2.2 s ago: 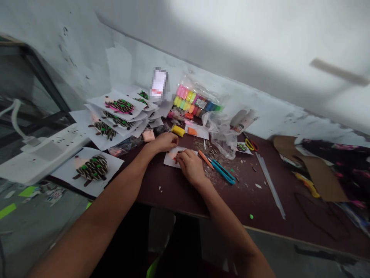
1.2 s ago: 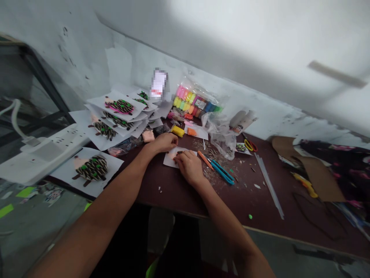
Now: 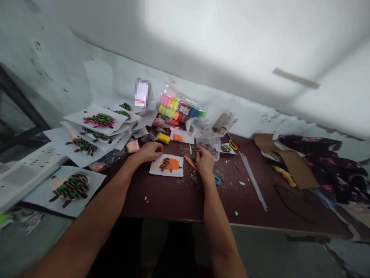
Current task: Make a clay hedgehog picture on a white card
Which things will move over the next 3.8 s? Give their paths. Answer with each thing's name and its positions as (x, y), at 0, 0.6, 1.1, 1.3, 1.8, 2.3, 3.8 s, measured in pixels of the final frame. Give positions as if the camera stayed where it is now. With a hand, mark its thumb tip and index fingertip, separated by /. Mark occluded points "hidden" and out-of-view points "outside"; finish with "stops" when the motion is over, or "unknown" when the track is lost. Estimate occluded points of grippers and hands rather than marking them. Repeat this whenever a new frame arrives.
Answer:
short brown twig piece: hidden hidden hidden (197, 153) (193, 147) (180, 148) (173, 157)
right hand: (199, 153)/(196, 153) (200, 155)/(198, 154) (200, 154)/(198, 153) (197, 153)/(196, 154) (195, 148)/(192, 147) (181, 149)/(180, 149) (176, 156)/(172, 157)

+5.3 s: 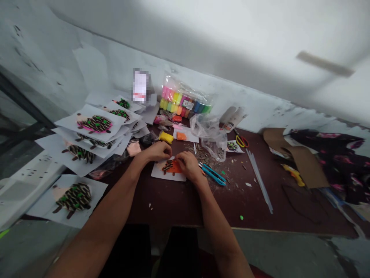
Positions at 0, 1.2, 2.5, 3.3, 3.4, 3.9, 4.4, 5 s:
short brown twig piece: hidden hidden (200, 153) (188, 153) (187, 153) (185, 154) (177, 160) (175, 161)

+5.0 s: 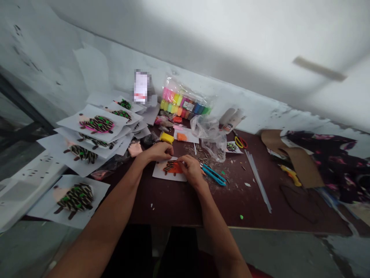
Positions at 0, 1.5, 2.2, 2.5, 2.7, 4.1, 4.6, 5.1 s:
short brown twig piece: hidden hidden (197, 151) (199, 149) (194, 152) (176, 162) stops
right hand: (179, 161)/(175, 162) (197, 155)/(194, 155) (196, 151)/(195, 152) (200, 149)/(199, 150) (195, 153)/(192, 154) (179, 163)/(174, 163) stops

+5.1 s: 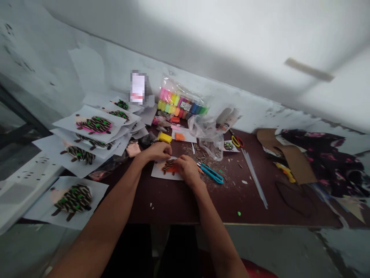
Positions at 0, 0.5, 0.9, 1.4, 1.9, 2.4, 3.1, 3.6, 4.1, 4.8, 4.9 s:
short brown twig piece: hidden hidden hidden (199, 149) (196, 146) (181, 157) (177, 158) stops
right hand: (176, 163)/(171, 164) (199, 156)/(196, 156) (200, 151)/(197, 149) (198, 150)/(196, 150) (197, 148)/(194, 149) (183, 158)/(180, 158) (180, 159)/(177, 160) (178, 159)/(176, 161) stops

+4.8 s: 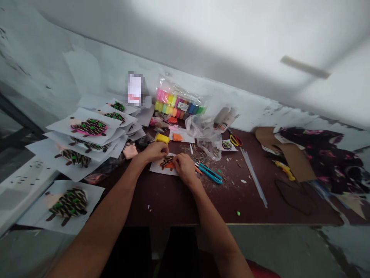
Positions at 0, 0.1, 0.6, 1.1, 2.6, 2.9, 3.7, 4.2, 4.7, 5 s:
short brown twig piece: hidden hidden (196, 156) (194, 147) (173, 161) (172, 161) (172, 161) (173, 161) hidden hidden
right hand: (174, 160)/(172, 163) (174, 160)/(172, 163) (197, 156)/(194, 157) (197, 152)/(193, 149) (176, 163)/(172, 162) (175, 163)/(172, 163) (174, 163)/(170, 165) (174, 162)/(172, 165) (204, 154)/(200, 155) (202, 154)/(199, 155)

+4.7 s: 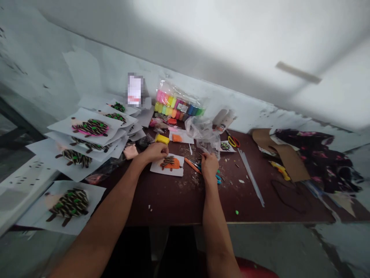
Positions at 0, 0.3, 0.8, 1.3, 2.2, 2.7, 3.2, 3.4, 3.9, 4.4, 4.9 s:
short brown twig piece: hidden (202, 154) (200, 150) (184, 156) (173, 161) (172, 161) (171, 162) (171, 162) hidden hidden hidden
short brown twig piece: hidden hidden hidden hidden hidden hidden hidden hidden hidden (201, 158) (185, 157)
right hand: (203, 155)/(199, 155) (201, 155)/(199, 155) (200, 152)/(198, 151) (185, 156)/(182, 157) (174, 164)/(171, 166) (171, 164)/(170, 165) (171, 164)/(170, 167) (171, 164)/(170, 166) (201, 158)/(197, 157) (202, 158)/(200, 159) (188, 157)/(187, 156)

